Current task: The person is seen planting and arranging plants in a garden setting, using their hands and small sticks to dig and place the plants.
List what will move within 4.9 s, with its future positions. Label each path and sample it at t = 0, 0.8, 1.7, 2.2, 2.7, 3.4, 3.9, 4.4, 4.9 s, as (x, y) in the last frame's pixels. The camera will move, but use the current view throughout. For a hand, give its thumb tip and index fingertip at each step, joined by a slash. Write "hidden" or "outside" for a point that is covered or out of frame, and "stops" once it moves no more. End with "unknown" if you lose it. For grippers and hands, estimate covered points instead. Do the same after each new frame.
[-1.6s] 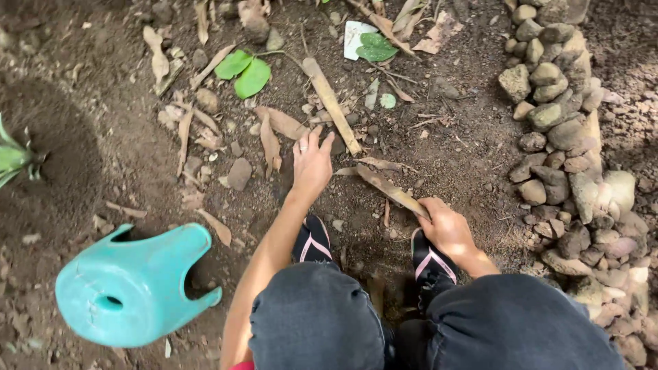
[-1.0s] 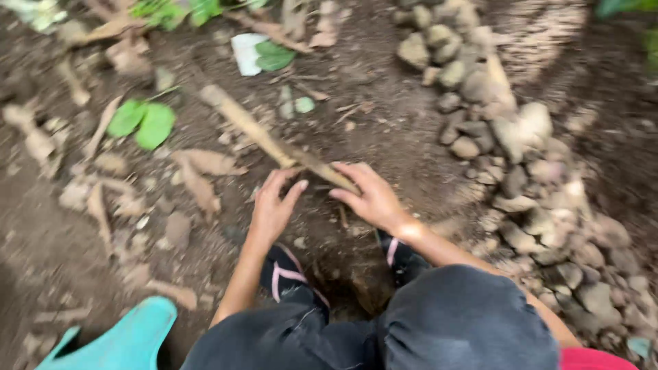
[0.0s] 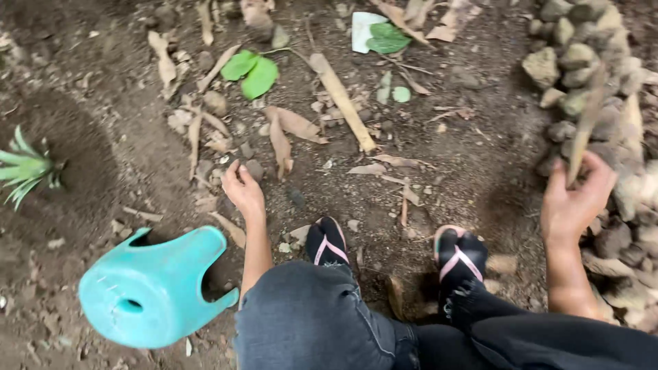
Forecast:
wooden-handled knife: (586, 123) (371, 190) (638, 138) (610, 141) (585, 143) (512, 142) (439, 165) (416, 139) outside
smooth brown stone: (236, 173) (391, 168) hidden hidden hidden hidden hidden hidden hidden
small dark grey stone: (205, 170) (205, 170) (205, 170) (205, 170) (201, 170) (222, 198) (236, 197) (418, 174) (548, 55)
left hand: (246, 166)/(239, 160) (391, 167)/(383, 149) (368, 143)/(377, 145) (239, 157)/(233, 152) (223, 174)/(206, 158) (239, 203)/(222, 194) (245, 203)/(227, 197) (410, 181)/(407, 155) (368, 157)/(371, 146)
right hand: (564, 172)/(583, 166) (399, 217)/(406, 184) (609, 186)/(631, 182) unknown

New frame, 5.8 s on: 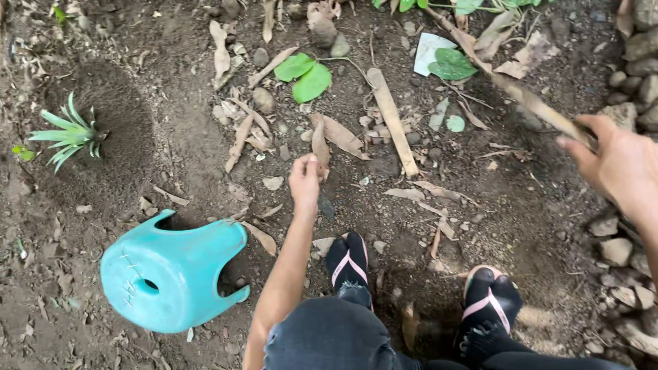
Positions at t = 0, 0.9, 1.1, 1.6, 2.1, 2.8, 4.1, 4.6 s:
wooden-handled knife: (540, 108) (460, 61) (443, 59) (428, 53) (425, 45) (419, 50) (417, 63) (489, 89)
round tan stone: (263, 100) (263, 100) (263, 100) (263, 100) (263, 100) hidden (568, 14) (568, 14)
long wedge-shaped stone: (230, 72) (230, 72) (230, 72) (235, 62) (268, 80) (307, 80) outside outside
left hand: (315, 159)/(319, 158) (275, 104)/(264, 88) (272, 107)/(262, 90) (244, 82)/(227, 67) (268, 89)/(261, 93) (297, 88)/(291, 84) outside (267, 158)/(267, 156)
right hand: (566, 136)/(584, 117) (517, 67)/(530, 58) (505, 82)/(513, 60) (444, 76)/(462, 82) (439, 71)/(460, 80) (431, 75)/(451, 86) (430, 101)/(437, 95) (457, 124)/(465, 132)

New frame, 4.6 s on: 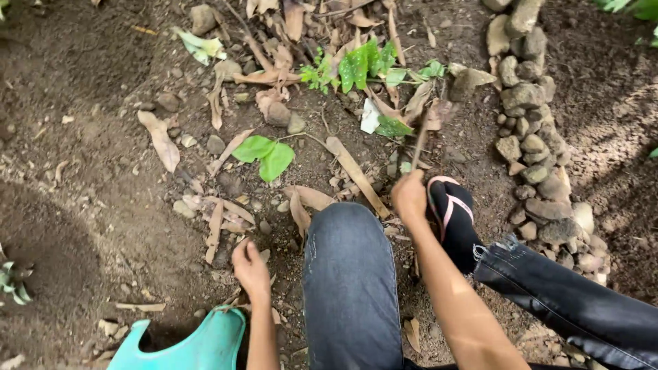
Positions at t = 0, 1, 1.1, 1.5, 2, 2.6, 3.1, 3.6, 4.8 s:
wooden-handled knife: (421, 144) (382, 144) (381, 144) (380, 150) (374, 143) (363, 132) (368, 129) (371, 136) (452, 103)
round grey-brown stone: (278, 114) (265, 107) (264, 116) (313, 175) stops
left hand: (250, 244)/(246, 240) (274, 127)/(266, 108) (269, 132)/(263, 114) (257, 175)/(240, 168) (191, 206)/(173, 203) (199, 213)/(188, 210) (211, 156)/(205, 156) (221, 167)/(206, 163) (462, 135)/(451, 144)
right hand: (405, 174)/(411, 177) (399, 165)/(399, 148) (398, 166)/(398, 150) (396, 170)/(398, 161) (393, 163)/(397, 161) (378, 139)/(387, 135) (384, 128)/(383, 124) (408, 145)/(395, 126) (462, 146)/(458, 135)

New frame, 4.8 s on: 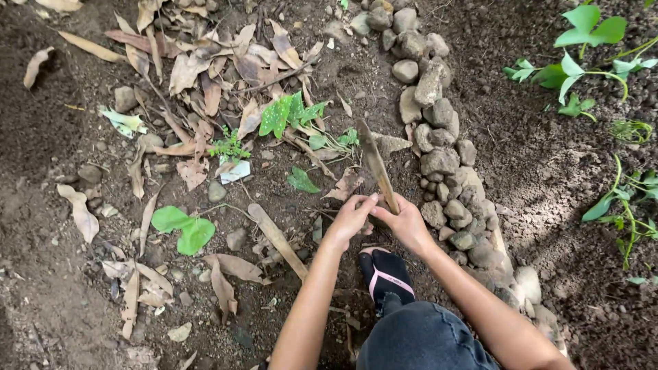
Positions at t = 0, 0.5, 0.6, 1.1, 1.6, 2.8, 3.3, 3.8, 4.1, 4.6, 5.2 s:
wooden-handled knife: (376, 164) (359, 172) (343, 177) (326, 168) stops
round tan stone: (379, 152) (379, 152) (379, 152) (379, 152) (379, 152) (379, 154) (363, 153) outside (375, 123) hidden hidden
long wedge-shaped stone: (391, 143) (391, 143) (391, 143) (391, 143) (391, 143) (391, 143) (391, 143) (391, 143) (391, 143) (391, 143) (378, 129)
left hand: (377, 199)/(373, 206) (351, 191)/(370, 200) (348, 188)/(368, 198) (311, 184)/(319, 185) (355, 184)/(358, 181) (360, 208)/(340, 176) (351, 199)/(340, 181) stops
right hand: (372, 211)/(372, 199) (362, 213)/(364, 201) (359, 217)/(361, 199) (350, 195)/(357, 176) (373, 177)/(364, 174) (377, 163)/(384, 146) (370, 149)/(375, 151) outside (370, 95)/(361, 110) outside (375, 132)/(386, 126)

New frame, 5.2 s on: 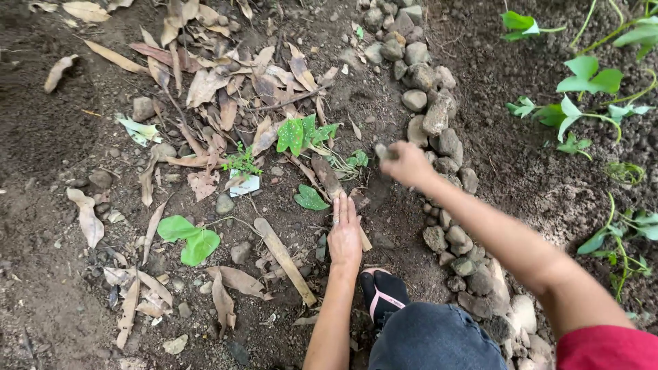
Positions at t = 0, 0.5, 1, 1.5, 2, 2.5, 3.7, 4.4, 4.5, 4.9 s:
wooden-handled knife: (330, 182) (330, 182) (338, 192) (323, 213) (277, 223) (279, 220) hidden (348, 59) (349, 60) (349, 70)
round grey-brown stone: (241, 253) (241, 253) (234, 257) (217, 259) (212, 222) hidden hidden (292, 190) (313, 198) (324, 125)
grey-green stone: (224, 203) (224, 203) (224, 203) (224, 203) (224, 203) (219, 200) hidden hidden (298, 181) (318, 102)
left hand: (357, 216)/(347, 198) (345, 220)/(344, 197) (247, 243)/(228, 251) (220, 242)/(222, 248) (216, 209)/(212, 206) (227, 200)/(213, 199) (250, 221)/(231, 213) (298, 187)/(287, 193) (299, 180)/(297, 185) (314, 98)/(315, 103)
right hand: (380, 155)/(390, 150) (355, 158)/(360, 148) (348, 227)/(356, 208) (349, 239)/(353, 247) (292, 232)/(299, 241) (303, 222)/(312, 219) (361, 57)/(364, 54) (365, 70)/(366, 66) (367, 72)/(368, 71) (369, 83)/(364, 78)

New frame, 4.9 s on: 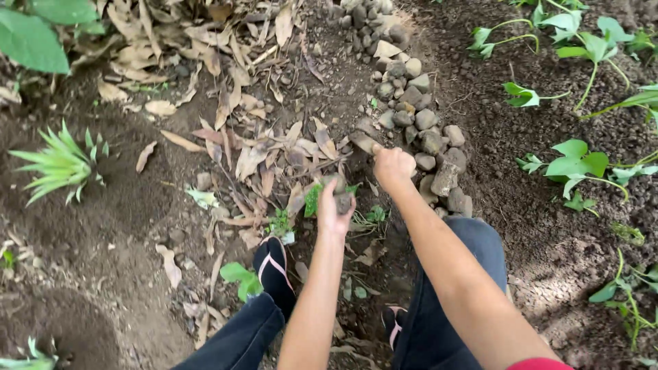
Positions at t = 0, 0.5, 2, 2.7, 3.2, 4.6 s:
wooden-handled knife: (364, 143) (361, 138) (354, 136) stops
rough beige stone: (220, 209) (220, 209) (220, 209) (220, 209) (221, 205) (199, 214)
left hand: (334, 179)/(335, 179) outside (207, 243)/(197, 241) (213, 207)/(201, 207) (227, 212)/(206, 199) (188, 207)/(184, 200)
right hand: (380, 158)/(377, 152) (372, 155)/(373, 153) (368, 148)/(373, 140) (363, 148)/(367, 139) stops

